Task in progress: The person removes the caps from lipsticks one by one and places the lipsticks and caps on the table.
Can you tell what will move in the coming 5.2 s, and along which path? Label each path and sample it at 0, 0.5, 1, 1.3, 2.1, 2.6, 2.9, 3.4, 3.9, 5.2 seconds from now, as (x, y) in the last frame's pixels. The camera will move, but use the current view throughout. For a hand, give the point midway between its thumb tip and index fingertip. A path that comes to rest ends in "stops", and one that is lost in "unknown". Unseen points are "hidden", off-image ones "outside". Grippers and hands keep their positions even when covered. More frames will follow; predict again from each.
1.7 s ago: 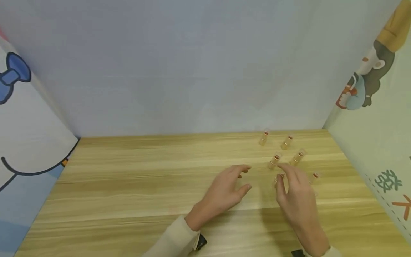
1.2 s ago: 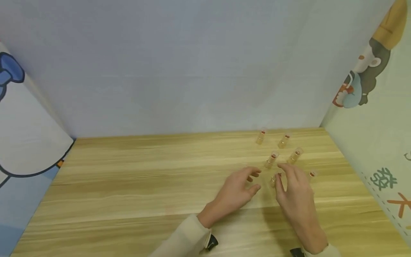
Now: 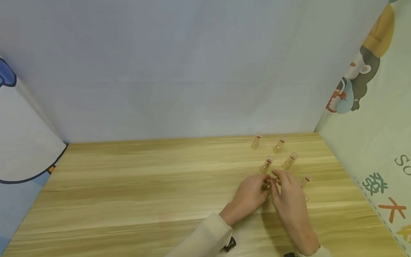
gold lipstick tube: (267, 185) (262, 181) (250, 178) (242, 174) (220, 163) (220, 161) (218, 161) (213, 159) (209, 158) (204, 157)
clear lipstick cap: (275, 180) (271, 176) (259, 173) (252, 170) (234, 159) (233, 158) (232, 158) (227, 161) (224, 159) (218, 156)
left hand: (264, 182) (259, 180) (252, 176) (245, 173) (223, 161) (222, 162) (219, 163) (214, 161) (210, 160) (206, 158)
right hand: (265, 174) (261, 172) (250, 169) (244, 167) (228, 158) (228, 158) (227, 158) (222, 162) (218, 161) (213, 158)

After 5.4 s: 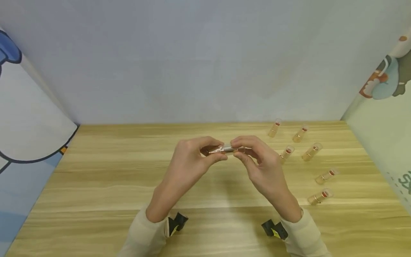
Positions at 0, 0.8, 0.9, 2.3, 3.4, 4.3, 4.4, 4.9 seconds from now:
gold lipstick tube: (220, 150) (220, 148) (220, 148) (220, 148) (212, 142) stops
clear lipstick cap: (235, 149) (235, 148) (235, 148) (236, 148) (235, 149) (235, 157) (235, 157) (235, 163)
left hand: (222, 151) (222, 149) (222, 149) (221, 147) (212, 142) stops
right hand: (229, 151) (230, 149) (230, 149) (231, 148) (231, 147) (224, 155) (225, 156) (226, 160)

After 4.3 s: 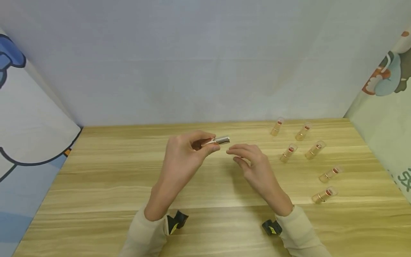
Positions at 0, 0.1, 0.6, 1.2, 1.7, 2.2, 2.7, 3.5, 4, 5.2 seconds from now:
gold lipstick tube: (215, 141) (215, 141) (215, 142) (215, 142) (216, 142) (216, 143) (215, 145) (214, 146) (217, 148) (215, 153)
clear lipstick cap: (238, 156) (237, 157) (237, 163) stops
left hand: (215, 142) (215, 143) (216, 143) (215, 143) (216, 143) (216, 144) (216, 145) (215, 146) (217, 148) (216, 153)
right hand: (227, 155) (228, 155) (228, 160) (227, 161) (227, 161) (229, 159) (232, 155) (245, 148) (253, 144) (268, 141)

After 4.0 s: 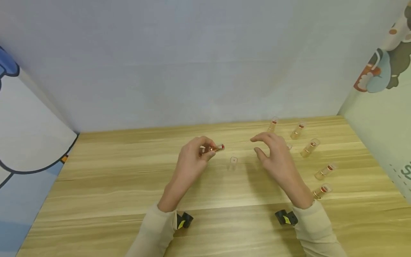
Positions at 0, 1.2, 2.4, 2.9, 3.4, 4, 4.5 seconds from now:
gold lipstick tube: (213, 149) (210, 154) (208, 162) stops
left hand: (213, 149) (212, 155) (208, 159) (208, 161) (208, 161) (207, 161) (202, 159)
right hand: (248, 144) (263, 140) (268, 144) (270, 145) (271, 147) (270, 146) (271, 142)

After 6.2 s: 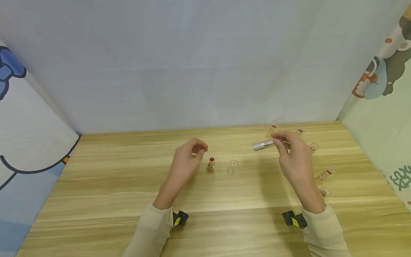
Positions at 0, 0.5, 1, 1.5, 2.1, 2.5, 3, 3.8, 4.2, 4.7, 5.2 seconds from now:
gold lipstick tube: (263, 145) (257, 145) (250, 147) (245, 150) (237, 154) (233, 156) (230, 156) (230, 158) (230, 157) (229, 158) (226, 157)
clear lipstick cap: (275, 142) (269, 142) (262, 144) (257, 146) (248, 150) (243, 152) (242, 152) (242, 154) (242, 154) (243, 154) (247, 152)
left hand: (203, 148) (204, 149) (210, 151) (219, 152) (226, 157) (228, 158) (227, 158) (227, 158) (228, 159) (226, 159) (223, 158)
right hand: (268, 138) (262, 139) (255, 141) (250, 143) (242, 147) (237, 150) (234, 152) (233, 154) (233, 154) (235, 153) (240, 151)

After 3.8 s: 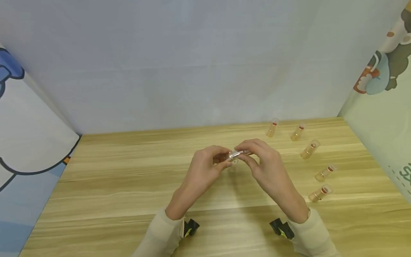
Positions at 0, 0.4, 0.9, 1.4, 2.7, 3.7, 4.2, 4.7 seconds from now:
clear lipstick cap: (243, 153) (243, 152) (243, 152) (248, 151) (253, 154) (251, 161) (250, 163) (248, 165)
right hand: (233, 153) (233, 152) (236, 152) (240, 149) (245, 152) (243, 160) (242, 162) (241, 164)

